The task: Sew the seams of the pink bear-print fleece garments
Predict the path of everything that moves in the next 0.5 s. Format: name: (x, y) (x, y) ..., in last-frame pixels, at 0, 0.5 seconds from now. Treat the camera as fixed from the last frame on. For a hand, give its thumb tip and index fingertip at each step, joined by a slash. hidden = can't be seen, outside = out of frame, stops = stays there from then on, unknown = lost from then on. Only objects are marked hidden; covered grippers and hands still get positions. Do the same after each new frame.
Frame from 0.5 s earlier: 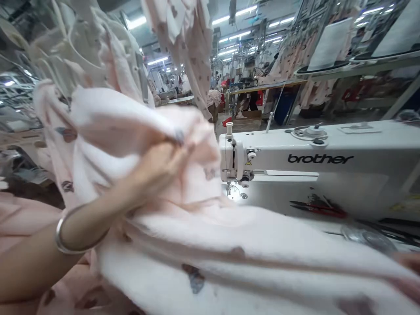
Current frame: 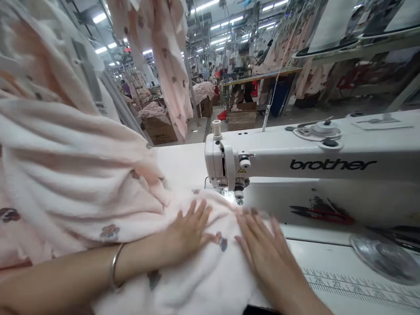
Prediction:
pink bear-print fleece garment: (131, 210) (133, 202)
right hand: (241, 236)/(240, 215) (204, 264)/(201, 246)

